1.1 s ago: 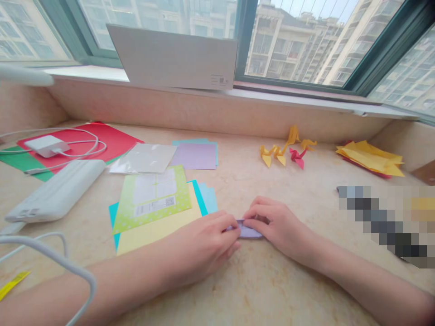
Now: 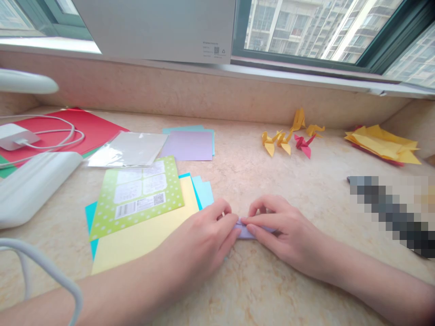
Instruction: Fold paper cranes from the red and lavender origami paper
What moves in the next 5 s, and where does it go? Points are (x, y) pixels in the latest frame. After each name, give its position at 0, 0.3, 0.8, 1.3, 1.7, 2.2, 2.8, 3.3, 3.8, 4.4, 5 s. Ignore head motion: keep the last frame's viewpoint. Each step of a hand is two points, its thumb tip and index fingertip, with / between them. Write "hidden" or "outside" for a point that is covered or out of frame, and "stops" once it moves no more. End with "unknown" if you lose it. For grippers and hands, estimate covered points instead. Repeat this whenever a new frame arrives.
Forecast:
left hand: (236, 230)/(236, 237) (235, 229)/(231, 241) (235, 233)/(243, 233) (237, 230)/(239, 230) (236, 230)/(239, 233) (236, 229)/(239, 236) (238, 230)/(239, 234) (232, 231)/(234, 231) (226, 235)/(234, 238) (231, 228)/(231, 233) (231, 227)/(232, 227)
right hand: (250, 225)/(242, 232) (246, 219)/(244, 227) (245, 214)/(244, 221) (248, 216)/(242, 225) (247, 219)/(243, 222) (251, 224)/(246, 226) (254, 232)/(248, 230) (258, 232)/(246, 228) (265, 227)/(251, 230) (244, 222)/(249, 230) (241, 221)/(244, 225)

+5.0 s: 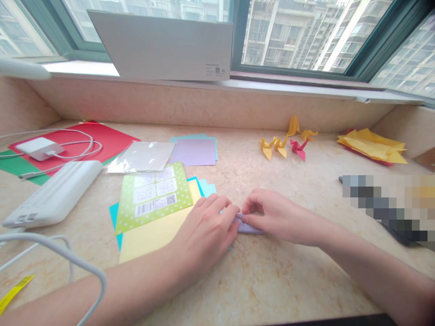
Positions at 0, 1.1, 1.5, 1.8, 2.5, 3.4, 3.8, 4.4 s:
partly folded lavender paper crane: (243, 225) (245, 230) (250, 230) (250, 227) (245, 225) (246, 155) (243, 169) (242, 178)
left hand: (235, 222)/(236, 222) (233, 231)/(227, 236) (231, 231)/(229, 233) (231, 226)/(228, 230) (236, 229)/(229, 232) (246, 177)/(251, 178) (246, 184)/(248, 181) (252, 196)/(253, 188)
right hand: (243, 217)/(246, 221) (270, 245)/(252, 238) (270, 226)/(264, 228) (271, 225)/(271, 230) (265, 234)/(257, 230) (242, 165)/(237, 167) (244, 178)/(233, 182) (247, 185)/(238, 187)

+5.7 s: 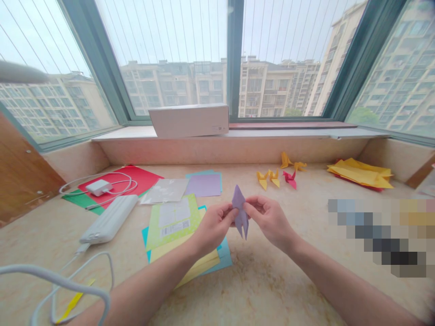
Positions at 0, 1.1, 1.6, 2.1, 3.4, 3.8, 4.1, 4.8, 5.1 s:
left hand: (244, 210)/(248, 213) (243, 209)/(248, 213) (244, 210)/(248, 211) (244, 211)/(249, 216) (235, 210)/(242, 208) (243, 212)/(247, 208) (242, 209)/(247, 212) (242, 207)/(245, 208) (238, 204)/(242, 205)
right hand: (242, 205)/(240, 206) (243, 207)/(244, 196) (243, 207)/(242, 188) (245, 207)/(242, 188) (248, 206)/(251, 209) (241, 209)/(249, 186) (242, 209)/(243, 201) (248, 214)/(235, 211) (248, 217)/(233, 214)

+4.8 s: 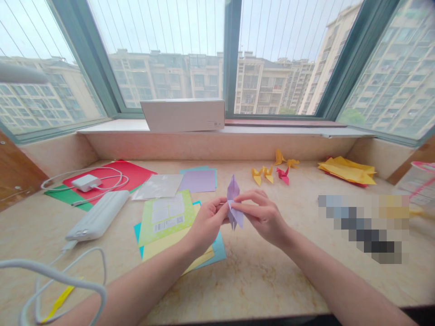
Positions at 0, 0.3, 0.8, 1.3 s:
right hand: (243, 209)/(230, 206) (242, 212)/(227, 209) (240, 204)/(233, 193) (237, 199)/(236, 192)

